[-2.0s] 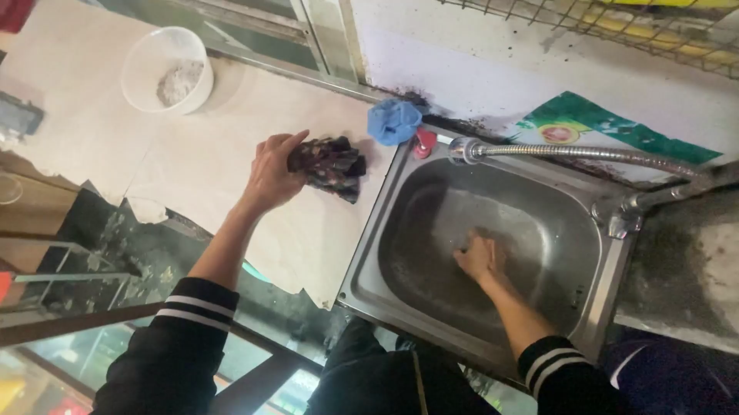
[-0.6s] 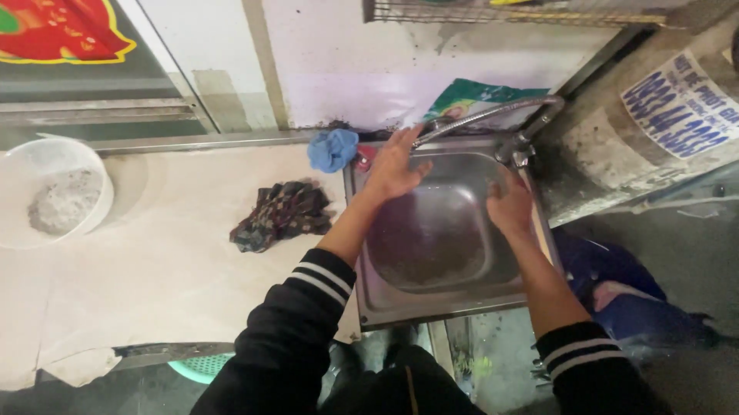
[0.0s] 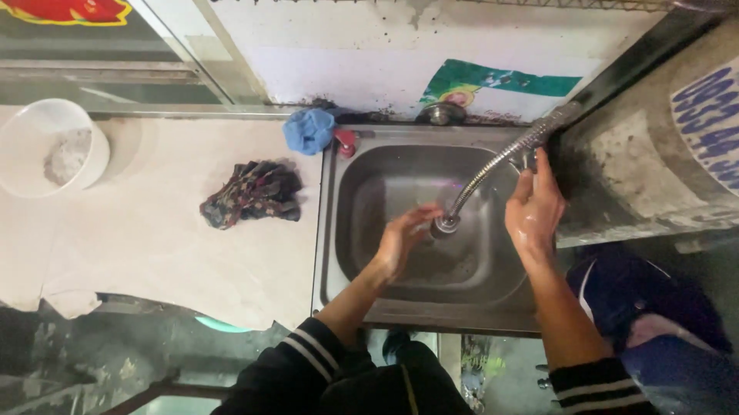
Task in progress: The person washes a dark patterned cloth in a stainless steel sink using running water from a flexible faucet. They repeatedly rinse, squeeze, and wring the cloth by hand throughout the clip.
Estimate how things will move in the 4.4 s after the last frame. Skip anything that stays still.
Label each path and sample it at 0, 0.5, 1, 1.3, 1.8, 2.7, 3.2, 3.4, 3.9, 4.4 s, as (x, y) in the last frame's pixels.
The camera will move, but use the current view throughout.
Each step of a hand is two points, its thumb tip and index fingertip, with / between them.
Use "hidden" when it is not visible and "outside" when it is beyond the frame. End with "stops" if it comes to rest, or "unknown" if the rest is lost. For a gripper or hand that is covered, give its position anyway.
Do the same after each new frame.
flexible chrome faucet: (499, 159) (507, 172) (507, 172) (507, 172) (507, 172) (540, 171) (486, 185) (497, 154) (495, 165) (488, 156)
left hand: (416, 211)/(438, 202) (485, 205)/(484, 214) (411, 215)/(410, 209) (427, 215)/(438, 217) (422, 218)/(435, 220) (373, 200)/(364, 206) (354, 156)/(365, 163) (354, 154)/(366, 161) (392, 190)/(387, 189) (404, 183)/(401, 177)
right hand: (527, 175)/(538, 152) (469, 235)/(468, 232) (418, 191)/(407, 197) (428, 223)/(429, 222) (413, 210)/(412, 218) (479, 211)/(489, 214) (398, 224)/(399, 210) (409, 165)/(414, 156) (413, 212)/(412, 199) (412, 210)/(411, 200)

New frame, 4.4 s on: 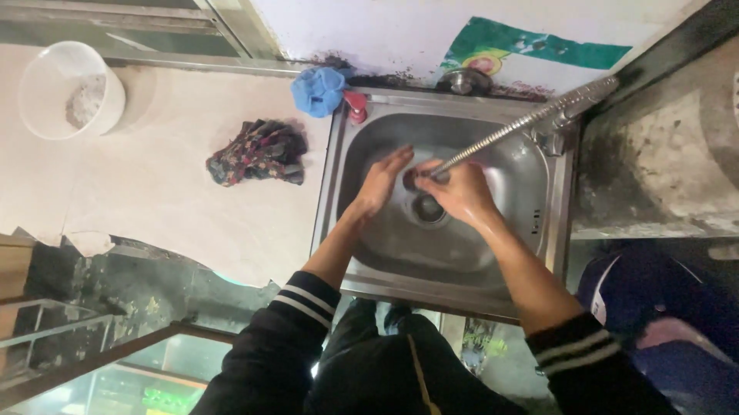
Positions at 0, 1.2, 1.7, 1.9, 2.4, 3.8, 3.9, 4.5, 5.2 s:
dark patterned cloth: (259, 152) (259, 152) (293, 158) (357, 179) (401, 218) (383, 206) (361, 189) (346, 193) (357, 200)
flexible chrome faucet: (508, 130) (502, 98) (498, 111) (498, 111) (508, 104) (491, 145) stops
round metal drain stopper: (464, 82) (462, 79) (436, 200) (432, 204) hidden hidden hidden hidden hidden
left hand: (411, 151)/(411, 145) (414, 182)/(415, 121) (285, 178)/(281, 143) (352, 193)/(350, 168) (427, 168)/(431, 121) (340, 176)/(347, 164) (343, 180)/(347, 167) (357, 193)/(357, 176) (357, 197)/(354, 187)
right hand: (415, 181)/(416, 171) (459, 98)/(467, 63) (445, 192)/(449, 194) (437, 197)/(438, 186) (493, 168)/(490, 160) (408, 197)/(410, 191) (424, 198)/(422, 177) (388, 212)/(395, 178) (407, 193)/(407, 181)

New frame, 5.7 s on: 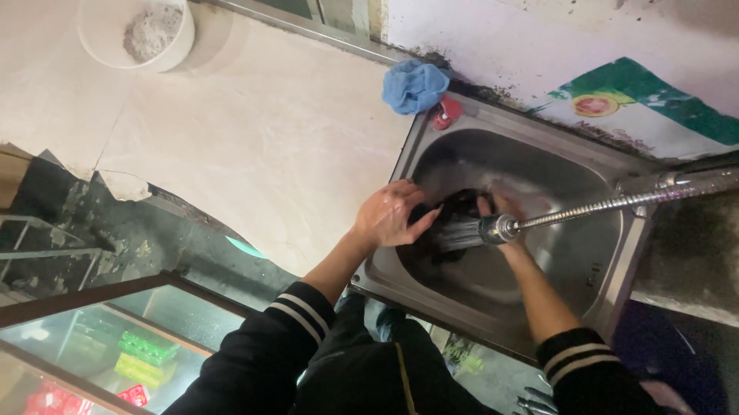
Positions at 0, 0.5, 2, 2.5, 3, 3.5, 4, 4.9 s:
dark patterned cloth: (450, 219) (447, 195) (458, 220) (473, 242) (465, 219) (435, 211) (475, 210) (478, 225)
flexible chrome faucet: (607, 204) (607, 204) (609, 172) stops
left hand: (438, 217)/(428, 205) (442, 223)/(434, 204) (503, 187)/(494, 154) (460, 194)/(463, 205) (440, 204)/(426, 210) (422, 204)/(427, 219) (439, 183)/(428, 186) (450, 196)/(441, 203)
right hand: (479, 214)/(479, 197) (428, 226)/(421, 205) (441, 205)/(444, 190) (485, 224)/(475, 209) (453, 211)/(476, 186) (441, 190)/(454, 184) (519, 205)/(532, 200) (496, 198)/(500, 202)

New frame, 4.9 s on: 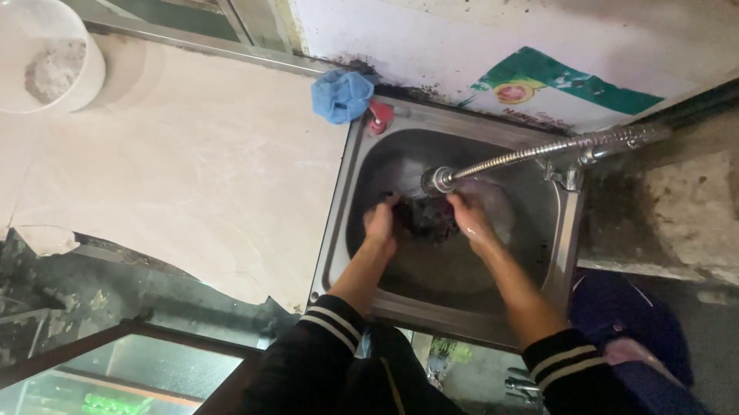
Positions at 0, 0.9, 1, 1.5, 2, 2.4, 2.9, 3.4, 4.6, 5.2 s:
dark patterned cloth: (425, 218) (410, 222) (424, 219) (410, 213) (437, 235) (426, 222) (427, 208) (493, 209) (439, 222) (425, 222)
left hand: (399, 193)/(393, 201) (393, 191)/(399, 203) (399, 199)/(387, 205) (401, 203)/(385, 199) (401, 191)/(391, 194) (403, 207)/(400, 214) (383, 160)/(389, 187) (483, 140)/(469, 181) (421, 252)/(432, 215) (415, 198)/(410, 193)
right hand: (444, 189)/(450, 192) (422, 202)/(426, 201) (445, 213)/(451, 204) (408, 231)/(410, 202) (465, 235)/(475, 224) (430, 207)/(445, 207) (469, 193)/(477, 185) (540, 193)/(561, 177) (454, 248)/(465, 210) (442, 214)/(443, 201)

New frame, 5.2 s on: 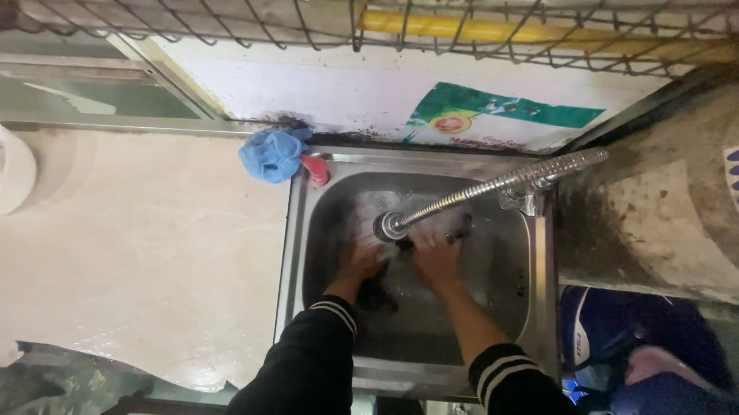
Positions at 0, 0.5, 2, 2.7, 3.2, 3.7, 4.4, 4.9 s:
dark patterned cloth: (398, 256) (416, 269) (440, 286) (448, 305) (465, 275) (467, 283) (299, 269) (255, 260)
left hand: (383, 232)/(379, 228) (400, 284)/(404, 261) (435, 359)/(431, 239) (481, 350)/(474, 335) (457, 269)/(452, 263) (463, 265)/(458, 273) (290, 299)/(283, 273) (253, 293)/(248, 263)
right hand: (416, 244)/(414, 231) (429, 281)/(427, 254) (464, 290)/(486, 217) (460, 297)/(426, 291) (448, 290)/(464, 274) (453, 304)/(469, 299) (399, 253)/(407, 236) (467, 181)/(462, 181)

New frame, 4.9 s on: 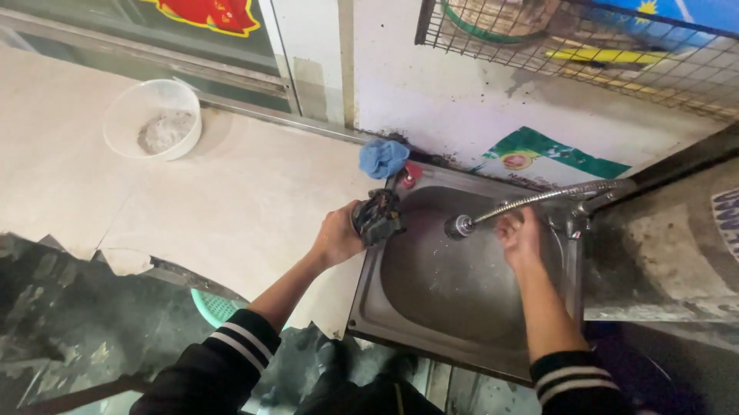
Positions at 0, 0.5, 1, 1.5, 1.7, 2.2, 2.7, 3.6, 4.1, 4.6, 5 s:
dark patterned cloth: (379, 217) (390, 200) (393, 203) (395, 220) (402, 220) (417, 210) (413, 209) (420, 211) (414, 211) (444, 217) (432, 222)
round metal drain stopper: hidden (484, 184) (446, 257) (447, 263) (452, 254) (503, 174) (496, 169) (496, 169) (496, 169) (496, 171) (472, 250)
left hand: (373, 238)/(371, 218) (390, 225)/(383, 203) (393, 231)/(384, 207) (401, 247)/(389, 224) (408, 244)/(395, 224) (426, 237)/(412, 217) (422, 236)/(414, 215) (425, 237)/(418, 219) (423, 232)/(413, 230) (460, 234)/(447, 222) (451, 237)/(432, 231)
right hand: (519, 207)/(513, 208) (517, 215)/(512, 210) (441, 266)/(453, 248) (447, 269)/(450, 272) (448, 258)/(459, 254) (502, 180)/(513, 178) (473, 270)/(475, 265) (475, 272)/(475, 265) (497, 215)/(504, 200) (506, 174)/(508, 162) (476, 241)/(478, 237)

